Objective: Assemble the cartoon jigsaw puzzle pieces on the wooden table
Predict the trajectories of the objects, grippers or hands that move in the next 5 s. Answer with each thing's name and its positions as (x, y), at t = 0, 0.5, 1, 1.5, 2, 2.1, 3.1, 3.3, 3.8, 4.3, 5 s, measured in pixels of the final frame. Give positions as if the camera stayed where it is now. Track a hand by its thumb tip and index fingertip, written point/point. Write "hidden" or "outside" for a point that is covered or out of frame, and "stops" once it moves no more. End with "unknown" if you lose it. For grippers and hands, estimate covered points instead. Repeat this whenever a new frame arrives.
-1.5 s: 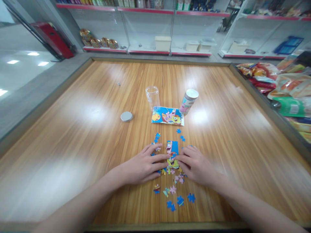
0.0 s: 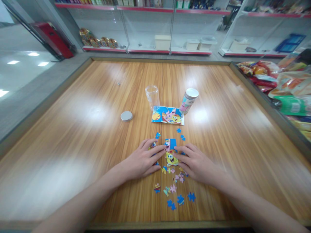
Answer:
left hand: (160, 167)/(167, 151) (159, 167)/(166, 152) (160, 169)/(168, 151) (161, 167)/(168, 149) (160, 167)/(168, 150) (160, 166)/(167, 150) (160, 166)/(167, 149) (160, 166)/(168, 149) (161, 166)/(168, 149) (162, 166)/(168, 150) (156, 160)/(163, 153)
right hand: (181, 162)/(172, 156) (181, 162)/(172, 157) (181, 163)/(172, 157) (181, 162)/(172, 156) (181, 162)/(171, 155) (181, 162)/(171, 155) (181, 163)/(172, 157) (181, 163)/(172, 158) (181, 162)/(172, 157) (180, 162)/(172, 157) (180, 171)/(177, 171)

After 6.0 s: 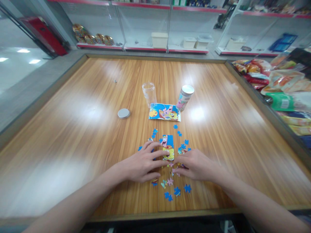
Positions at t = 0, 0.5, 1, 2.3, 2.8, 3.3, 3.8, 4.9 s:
left hand: (160, 176)/(171, 165) (159, 176)/(170, 164) (159, 175)/(167, 168) (156, 174)/(158, 174) (158, 171)/(159, 173) (160, 173)/(156, 174) (156, 160)/(157, 162) (153, 138)/(155, 137)
right hand: (176, 171)/(175, 166) (174, 166)/(175, 165) (174, 164)/(174, 166) (176, 154)/(176, 156) (176, 174)/(179, 172) (175, 172)/(174, 171) (171, 167)/(171, 165) (170, 146)/(171, 146)

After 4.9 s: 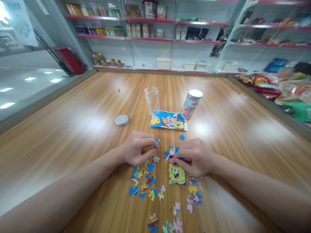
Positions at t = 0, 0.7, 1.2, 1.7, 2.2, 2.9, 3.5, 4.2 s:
pink patterned jigsaw piece: (156, 159) (156, 159) (159, 159) (161, 160) (164, 160) (167, 164) (167, 168) hidden
left hand: (155, 150)/(157, 150) (182, 220)/(178, 206) (162, 186)/(156, 186) (163, 185)/(157, 183) (157, 162)/(169, 161) (163, 167)/(165, 168) (166, 170)/(164, 168) (174, 188)/(187, 186)
right hand: (177, 162)/(177, 163) (175, 163)/(175, 163) (175, 157)/(172, 154) (178, 157)/(178, 158) (177, 159)/(179, 160) (178, 159)/(181, 162) (178, 159)/(184, 162) (177, 159)/(177, 159)

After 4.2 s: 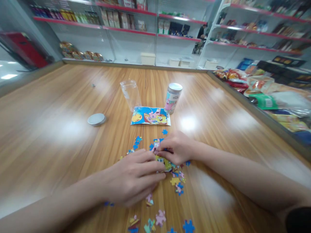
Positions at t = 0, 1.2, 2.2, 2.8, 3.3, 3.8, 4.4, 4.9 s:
pink jigsaw piece: (160, 217) (160, 217) (161, 212) (156, 174) (152, 148) (150, 145) (154, 152) (152, 154)
left hand: (156, 184)/(168, 180) (160, 196)/(171, 190) (149, 152)/(159, 152) (154, 162)/(161, 148) (154, 152)/(157, 151) (150, 146)/(151, 148) (154, 155)/(157, 151) (151, 156)/(150, 152)
right hand: (160, 154)/(161, 155) (160, 162)/(159, 154) (161, 222)/(163, 204) (163, 209)/(160, 212) (154, 148)/(155, 148) (158, 148)/(152, 145) (160, 144)/(156, 144) (159, 144)/(157, 142)

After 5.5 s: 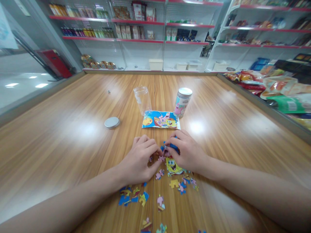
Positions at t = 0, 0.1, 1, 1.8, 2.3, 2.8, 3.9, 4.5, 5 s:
left hand: (162, 160)/(162, 157) (162, 159)/(162, 158) (164, 162)/(157, 160) (158, 164)/(162, 162) (159, 161)/(159, 158) (162, 158)/(159, 155) (161, 158)/(163, 159) (162, 158)/(164, 159) (157, 154)/(162, 155)

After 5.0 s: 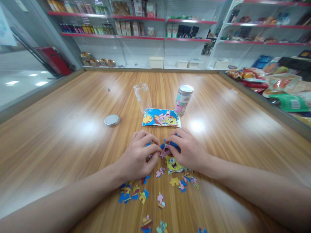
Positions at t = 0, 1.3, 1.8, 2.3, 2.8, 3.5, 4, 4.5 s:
left hand: (158, 152)/(162, 153) (158, 156)/(164, 157) (159, 154)/(164, 154) (157, 153)/(164, 154) (157, 153)/(163, 154) (157, 153)/(162, 155) (157, 164)/(164, 165) (159, 172)/(162, 168)
right hand: (170, 145)/(166, 143) (176, 151)/(175, 155) (175, 155)/(177, 159) (176, 151)/(176, 154) (173, 150)/(167, 157) (172, 152)/(167, 158) (173, 151)/(167, 158) (173, 150)/(169, 156)

